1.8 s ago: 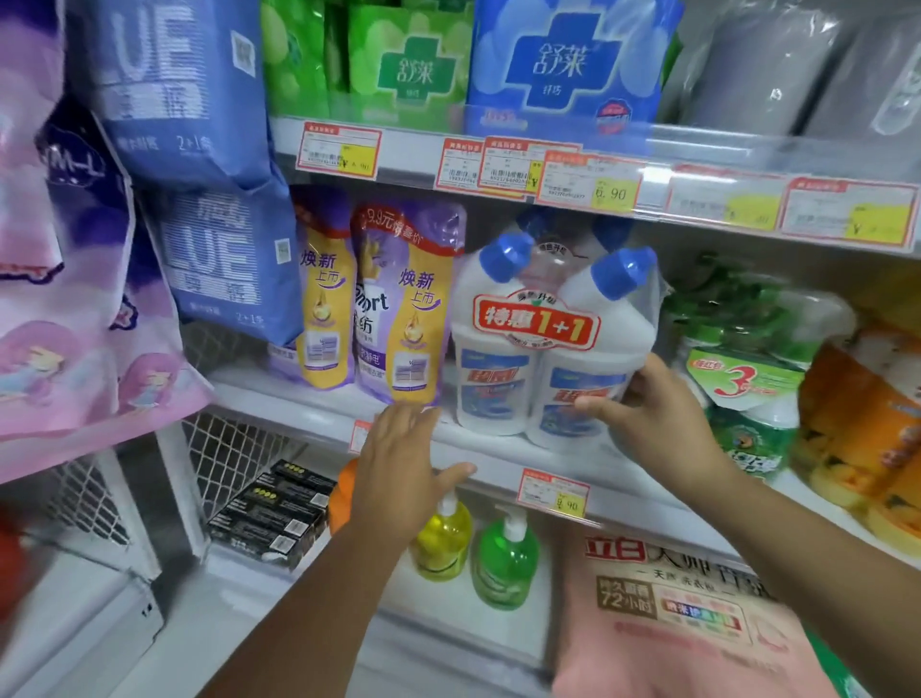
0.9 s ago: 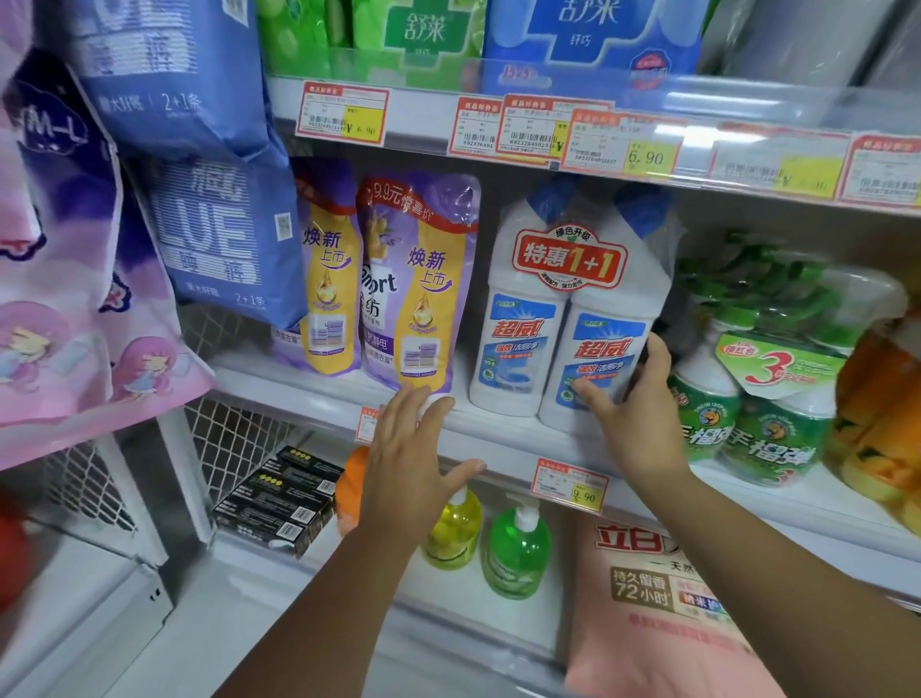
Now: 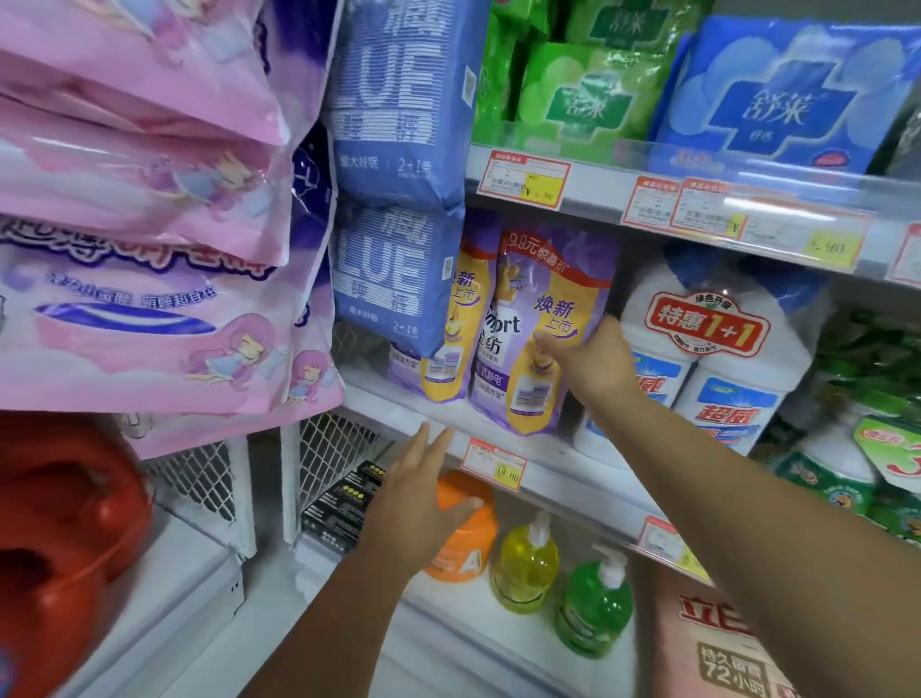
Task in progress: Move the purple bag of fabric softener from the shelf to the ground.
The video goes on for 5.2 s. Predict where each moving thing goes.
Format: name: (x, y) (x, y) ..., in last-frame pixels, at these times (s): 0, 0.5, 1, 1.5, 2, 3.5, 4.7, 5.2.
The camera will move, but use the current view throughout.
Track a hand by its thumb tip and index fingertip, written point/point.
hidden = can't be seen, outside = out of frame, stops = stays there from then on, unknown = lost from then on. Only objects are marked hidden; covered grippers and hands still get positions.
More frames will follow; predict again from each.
purple Comfort fabric softener pouch: (540, 328) (564, 341) (657, 464) outside outside outside outside outside
left hand: (478, 494)/(447, 421) (486, 495)/(451, 418) (602, 633)/(601, 562) outside outside outside outside outside
right hand: (535, 329)/(570, 323) (588, 355)/(588, 341) (720, 462)/(725, 453) outside outside outside outside outside

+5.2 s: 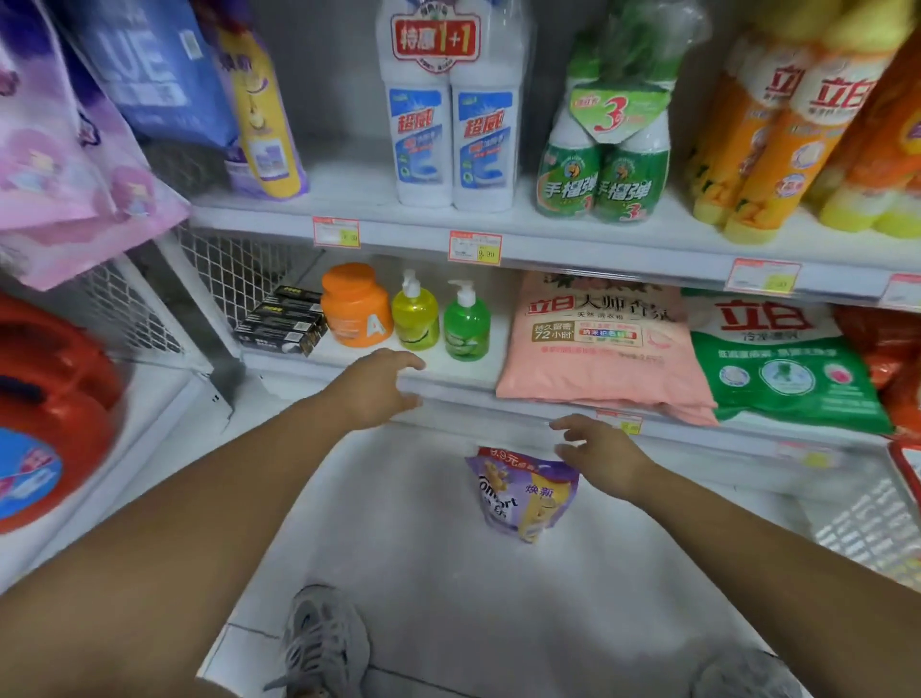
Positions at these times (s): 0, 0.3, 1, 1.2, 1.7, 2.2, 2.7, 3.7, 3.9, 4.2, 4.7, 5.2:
purple Comfort fabric softener pouch: (256, 104) (256, 104) (256, 104) (262, 97) (285, 97) (317, 80) (386, 166) (540, 340) (530, 341) (494, 350) (473, 321) (434, 289)
left hand: (423, 401)/(423, 368) (345, 303)/(334, 262) (316, 224)/(254, 185) (311, 221)/(258, 189) (318, 231)/(251, 182) (321, 209)/(264, 167) (370, 294)/(386, 259) (486, 456)/(483, 327) (478, 454)/(475, 329) (451, 446)/(471, 344) (450, 416)/(465, 375) (434, 375)/(446, 350)
right hand: (557, 444)/(549, 426) (475, 337)/(467, 311) (258, 138)/(301, 89) (260, 155)/(273, 123) (291, 129)/(318, 104) (338, 122)/(346, 101) (409, 205)/(424, 170) (656, 202)/(656, 188) (646, 205)/(645, 188) (622, 192)/(607, 185) (601, 173)/(582, 173) (484, 265)/(500, 214)

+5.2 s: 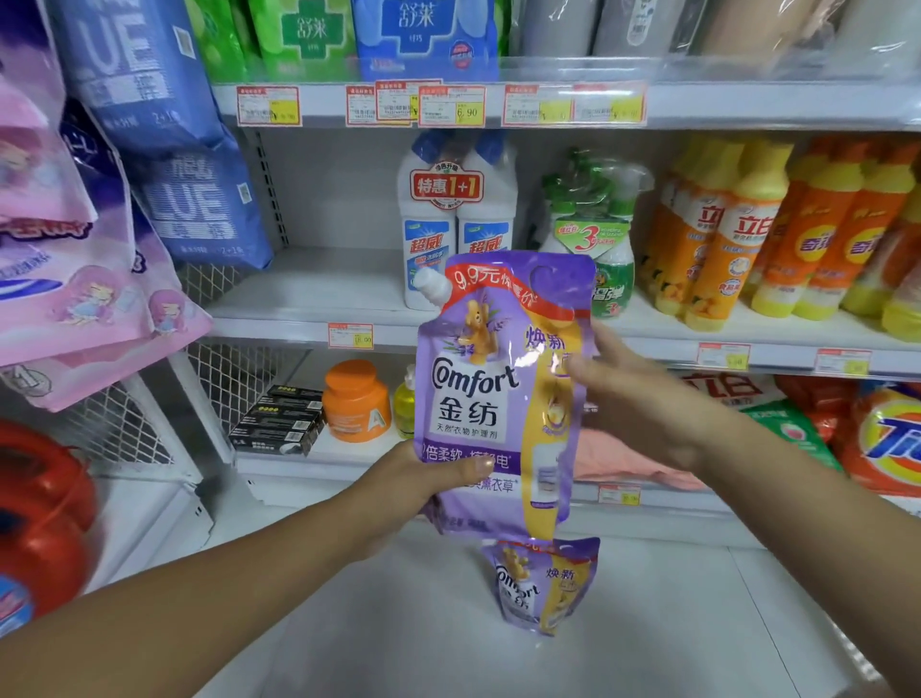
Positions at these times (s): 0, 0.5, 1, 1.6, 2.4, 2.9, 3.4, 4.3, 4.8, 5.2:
purple Comfort fabric softener pouch: (543, 583) (543, 583) hidden hidden hidden hidden hidden (534, 564) (522, 569) (482, 489)
purple Comfort fabric softener pouch: (504, 393) (503, 388) (391, 266) (351, 230) (314, 223) (312, 224) (300, 225) (292, 232) stops
left hand: (498, 466)/(495, 442) (481, 445)/(480, 419) (352, 321)/(352, 307) (330, 326)/(269, 302) (331, 326)/(266, 301) (329, 327)/(264, 300) (329, 327)/(264, 301) (460, 540)/(445, 501) (506, 594)/(459, 530) (488, 540)/(475, 506)
right hand: (556, 374)/(534, 325) (501, 414)/(507, 376) (379, 300)/(396, 268) (338, 255)/(361, 227) (301, 260)/(321, 230) (318, 294)/(328, 252) (300, 297)/(311, 255) (558, 575)/(555, 520) (543, 522)/(543, 537) (521, 421)/(511, 413)

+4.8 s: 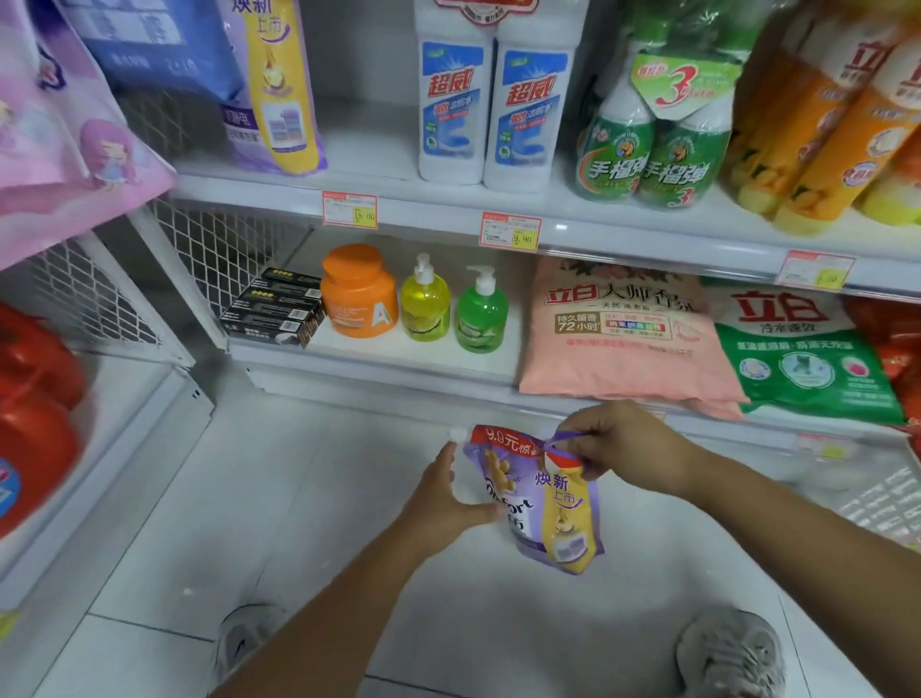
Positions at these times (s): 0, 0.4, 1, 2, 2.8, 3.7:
purple Comfort fabric softener pouch: (537, 496) (508, 411) (472, 188) (403, 57) (371, 52) (373, 54)
left hand: (512, 512)/(465, 440) (500, 460)/(488, 422) (418, 249)/(412, 208) (357, 198)/(265, 146) stops
right hand: (563, 445)/(561, 461) (564, 331)/(550, 320) (432, 292)/(440, 277) (379, 121)/(405, 124) (360, 121)/(393, 105) (368, 166)/(397, 126)

